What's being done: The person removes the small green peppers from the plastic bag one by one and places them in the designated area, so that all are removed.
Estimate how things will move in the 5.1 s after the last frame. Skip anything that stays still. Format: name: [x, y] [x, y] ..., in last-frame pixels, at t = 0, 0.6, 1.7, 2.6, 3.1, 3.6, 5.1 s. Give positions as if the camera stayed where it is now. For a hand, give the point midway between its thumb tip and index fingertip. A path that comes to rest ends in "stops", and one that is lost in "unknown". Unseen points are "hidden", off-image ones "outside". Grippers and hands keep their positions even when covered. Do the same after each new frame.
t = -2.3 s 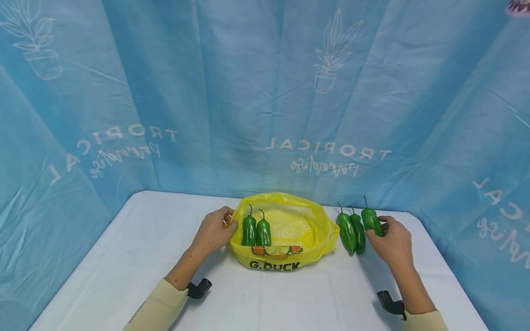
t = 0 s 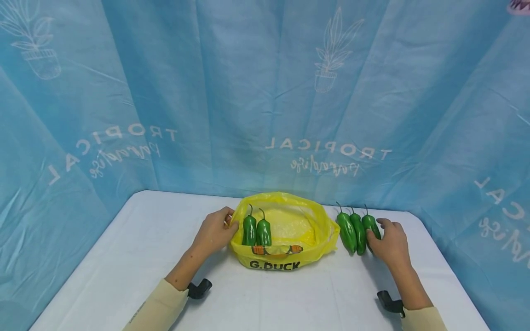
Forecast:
right hand: [367, 225] [352, 220] [311, 219] [282, 221] [266, 227] [260, 228] [260, 230]

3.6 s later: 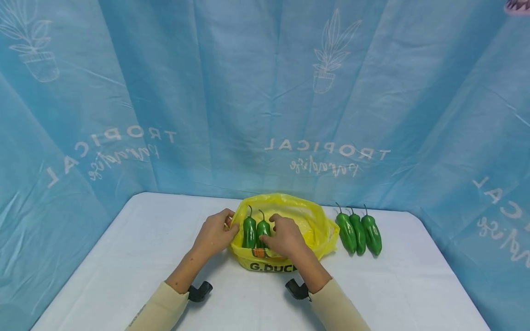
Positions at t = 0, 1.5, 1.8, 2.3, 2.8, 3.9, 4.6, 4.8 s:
small green pepper: [263, 234] [265, 236] [265, 235] [266, 234] [269, 230] [289, 215] [302, 214] [306, 215]
right hand: [259, 229] [260, 231] [261, 231] [262, 229] [265, 224] [285, 203] [296, 202] [301, 203]

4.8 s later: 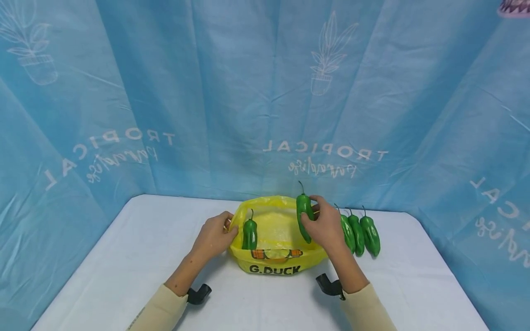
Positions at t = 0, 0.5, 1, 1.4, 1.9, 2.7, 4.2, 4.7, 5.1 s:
small green pepper: [305, 216] [316, 219] [334, 224] [346, 223] [356, 223] [362, 223] [380, 226] [385, 229] [385, 232]
right hand: [300, 204] [310, 207] [329, 213] [342, 214] [351, 215] [357, 216] [377, 221] [382, 226] [382, 229]

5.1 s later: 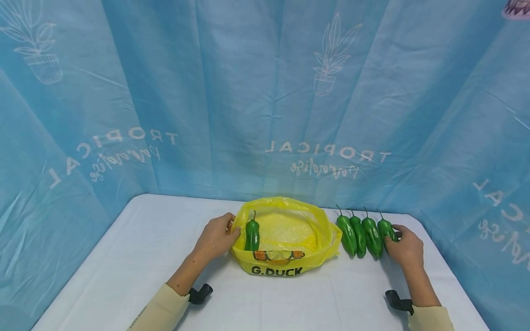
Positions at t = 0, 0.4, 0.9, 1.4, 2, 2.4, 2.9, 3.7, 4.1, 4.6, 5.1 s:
right hand: [385, 231] [383, 232] [383, 231] [383, 227] [377, 222] [370, 221] [359, 220] [332, 223] [312, 224] [286, 224] [267, 227]

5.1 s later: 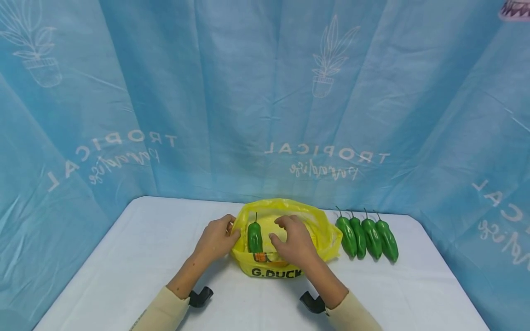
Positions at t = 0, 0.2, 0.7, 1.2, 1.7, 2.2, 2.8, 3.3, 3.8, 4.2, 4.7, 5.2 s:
small green pepper: [255, 238] [255, 238] [255, 238] [255, 237] [256, 237] [258, 237] [259, 238] [262, 235] [269, 229] [274, 227] [284, 225] [296, 224]
right hand: [267, 228] [261, 230] [253, 231] [250, 233] [250, 235] [253, 237] [255, 237] [257, 232] [263, 224] [268, 220] [278, 220] [290, 221]

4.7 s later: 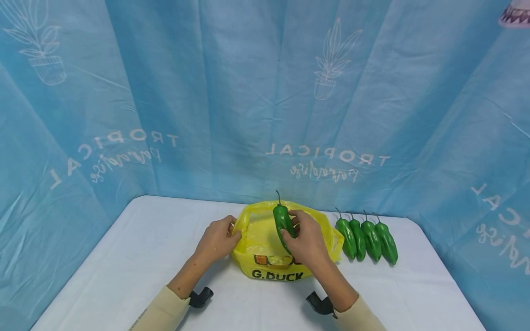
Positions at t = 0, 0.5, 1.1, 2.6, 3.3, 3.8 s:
small green pepper: [284, 226] [296, 225] [313, 227] [367, 222] [384, 224] [395, 225]
right hand: [278, 220] [291, 221] [307, 225] [363, 219] [380, 222] [393, 224]

